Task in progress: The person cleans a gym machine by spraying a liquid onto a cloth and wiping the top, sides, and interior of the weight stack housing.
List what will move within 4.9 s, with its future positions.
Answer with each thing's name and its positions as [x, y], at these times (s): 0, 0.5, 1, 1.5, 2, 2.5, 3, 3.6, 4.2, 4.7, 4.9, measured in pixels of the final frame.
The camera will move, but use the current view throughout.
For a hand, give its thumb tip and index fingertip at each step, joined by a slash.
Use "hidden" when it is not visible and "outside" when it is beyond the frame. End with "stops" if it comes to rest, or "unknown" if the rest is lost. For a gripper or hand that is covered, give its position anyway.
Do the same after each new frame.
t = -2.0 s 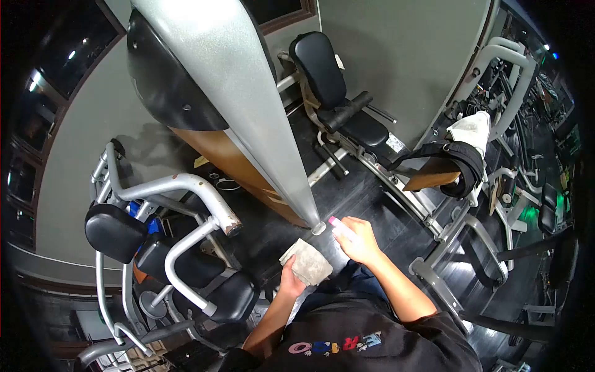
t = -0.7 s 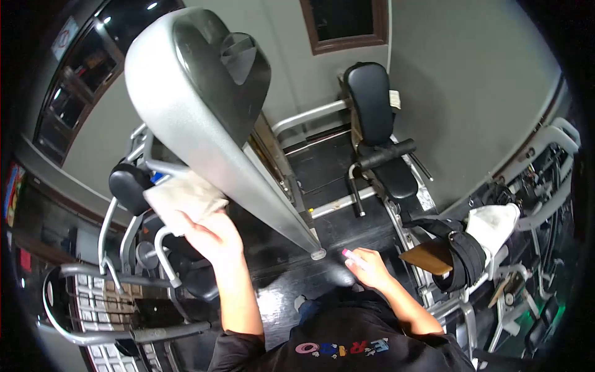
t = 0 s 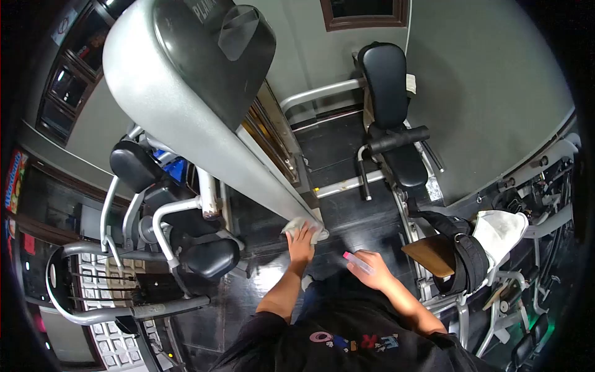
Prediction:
off-white cleaning cloth: [304, 229] [290, 217] [148, 108] [284, 183] [292, 195] [103, 147] [276, 253] [251, 259] [250, 242] [297, 239] [295, 239]
clear spray bottle with pink nozzle: [359, 264] [353, 267] [360, 272] [356, 275] [398, 280] [345, 271] [304, 291] [260, 287] [255, 277] [291, 262] [293, 255]
left hand: [307, 239]/[310, 223] [269, 222]/[280, 210] [177, 124]/[158, 88] [296, 201]/[299, 182] [280, 218]/[275, 217] [106, 167]/[104, 149] [266, 253]/[273, 246] [242, 263]/[257, 251] [233, 249]/[233, 236] [306, 276]/[298, 249] [305, 267]/[298, 240]
right hand: [349, 265]/[356, 263] [342, 270]/[349, 267] [350, 275]/[355, 271] [346, 280]/[350, 276] [389, 280]/[394, 281] [333, 274]/[339, 272] [291, 290]/[293, 286] [257, 283]/[257, 269] [248, 271]/[252, 255] [258, 273]/[297, 240] [263, 286]/[303, 242]

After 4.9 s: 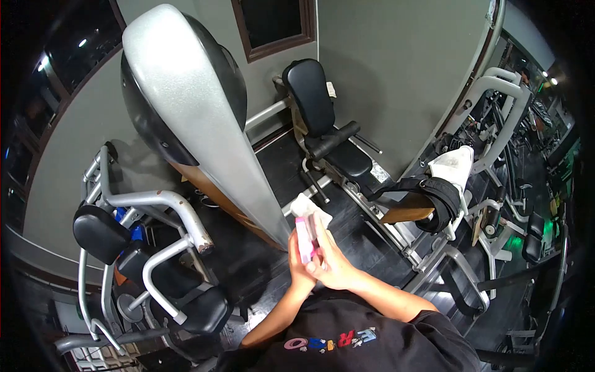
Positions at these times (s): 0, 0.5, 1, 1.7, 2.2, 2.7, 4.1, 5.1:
off-white cleaning cloth: [312, 213] [351, 221] [374, 210] [385, 163] [328, 164] [297, 117] [231, 20] [187, 29]
clear spray bottle with pink nozzle: [306, 244] [331, 242] [358, 231] [320, 206] [294, 191] [202, 19] [243, 51] [252, 81]
left hand: [321, 247]/[303, 229] [340, 230]/[329, 217] [364, 219]/[361, 214] [335, 207]/[327, 197] [320, 193]/[306, 184] [229, 26]/[177, 29] [238, 53]/[223, 41] [277, 67]/[249, 94]
right hand: [303, 269]/[318, 215] [357, 222]/[368, 185] [376, 193]/[365, 200] [400, 156]/[387, 157] [338, 151]/[327, 157] [306, 104]/[296, 112] [237, 20]/[232, 18] [191, 33]/[179, 27]

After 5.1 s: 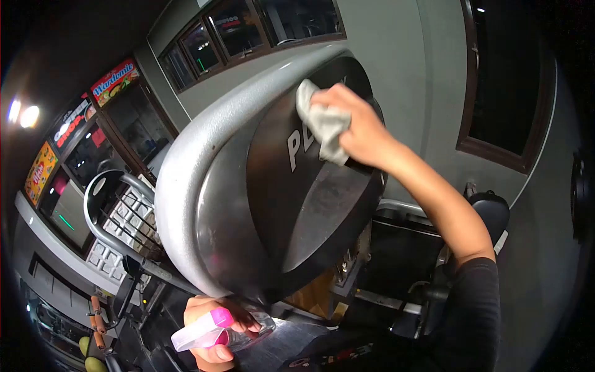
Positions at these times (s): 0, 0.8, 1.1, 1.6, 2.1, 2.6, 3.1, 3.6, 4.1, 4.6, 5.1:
off-white cleaning cloth: [323, 123] [331, 173] [315, 230] [373, 121] [244, 142] [248, 238] [281, 229] [321, 255] [326, 272] [362, 214] [374, 186]
clear spray bottle with pink nozzle: [223, 332] [220, 333] [219, 332] [198, 330] [217, 338] [222, 334] [219, 339] [229, 341] [259, 343] [324, 335] [366, 280]
left hand: [226, 356]/[237, 325] [228, 344]/[240, 308] [217, 351]/[230, 320] [197, 339]/[205, 297] [202, 354]/[225, 324] [200, 341]/[223, 326] [202, 345]/[221, 332] [216, 351]/[236, 335] [266, 357]/[280, 342] [343, 350]/[342, 329] [382, 290]/[372, 278]
right hand: [328, 133]/[310, 116] [354, 190]/[326, 194] [338, 248]/[315, 254] [400, 108]/[383, 90] [258, 189]/[212, 180] [275, 280]/[238, 291] [269, 292]/[242, 294] [294, 286]/[285, 280] [306, 290]/[299, 284] [351, 240]/[351, 220] [368, 204]/[364, 189]

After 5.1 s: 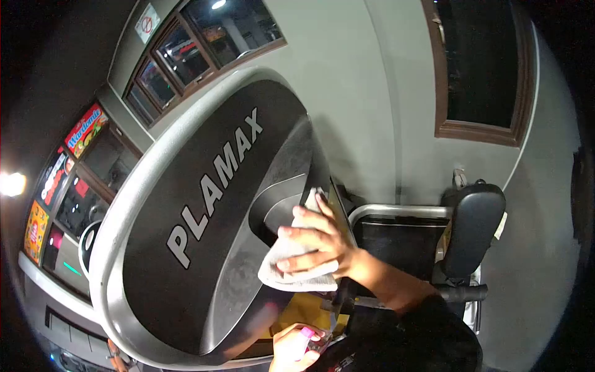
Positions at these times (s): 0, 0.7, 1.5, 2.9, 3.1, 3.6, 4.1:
off-white cleaning cloth: [296, 253] [326, 147] [351, 150] hidden [368, 169] [361, 173] [360, 187]
clear spray bottle with pink nozzle: [305, 344] [326, 325] [303, 355] [152, 285] [131, 347] outside [322, 337]
left hand: [320, 357]/[316, 339] [338, 330]/[332, 317] [320, 370]/[316, 348] [189, 284]/[136, 285] [166, 346]/[122, 331] outside [294, 348]/[309, 331]
right hand: [294, 272]/[278, 264] [322, 167]/[314, 147] [355, 146]/[345, 157] unknown

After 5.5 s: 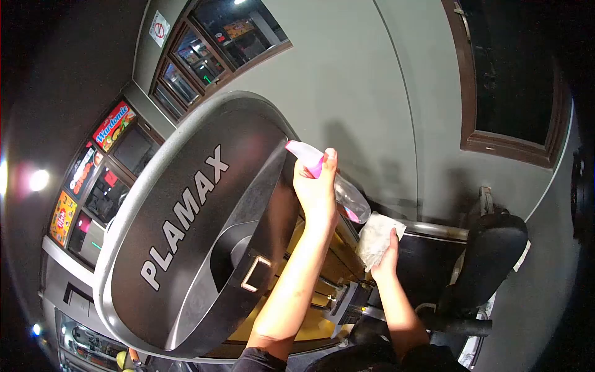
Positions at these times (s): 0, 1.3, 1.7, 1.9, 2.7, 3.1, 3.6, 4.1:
off-white cleaning cloth: [379, 240] [237, 222] [289, 112] [162, 160] [121, 325] [189, 135] [156, 250] [162, 335]
clear spray bottle with pink nozzle: [325, 180] [290, 342] [274, 353] [275, 356] [286, 363] outside outside [283, 364]
left hand: [331, 151]/[325, 157] [305, 347]/[298, 339] [287, 358]/[280, 350] [287, 361]/[281, 354] outside/[289, 363] outside/[281, 370] outside/[291, 368] [291, 371]/[287, 361]
right hand: [394, 229]/[379, 225] [236, 244]/[242, 233] [285, 83]/[280, 105] [162, 168]/[162, 165] [141, 341]/[122, 345] [183, 160]/[205, 147] [171, 255]/[144, 238] [174, 349]/[160, 331]

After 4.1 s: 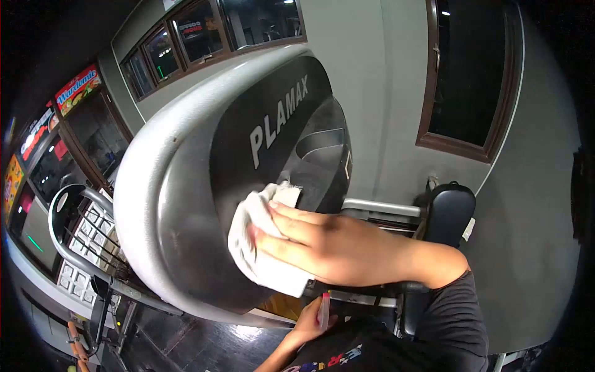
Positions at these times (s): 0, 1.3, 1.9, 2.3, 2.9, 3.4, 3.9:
off-white cleaning cloth: [267, 238] [345, 198] [328, 107] [357, 97] [310, 52] [339, 117] [338, 167]
clear spray bottle with pink nozzle: [324, 312] [320, 293] [335, 255] [353, 239] [350, 237] [352, 242] [349, 243]
left hand: [336, 317]/[328, 307] [329, 296]/[324, 290] [347, 262]/[342, 253] [366, 243]/[358, 233] [364, 240]/[355, 233] [365, 245]/[358, 238] [361, 246]/[355, 238]
right hand: [295, 254]/[262, 233] [380, 185]/[357, 167] [338, 117]/[334, 118] [367, 86]/[357, 81] [312, 63]/[308, 43] [339, 116]/[332, 115] [333, 169]/[331, 167]

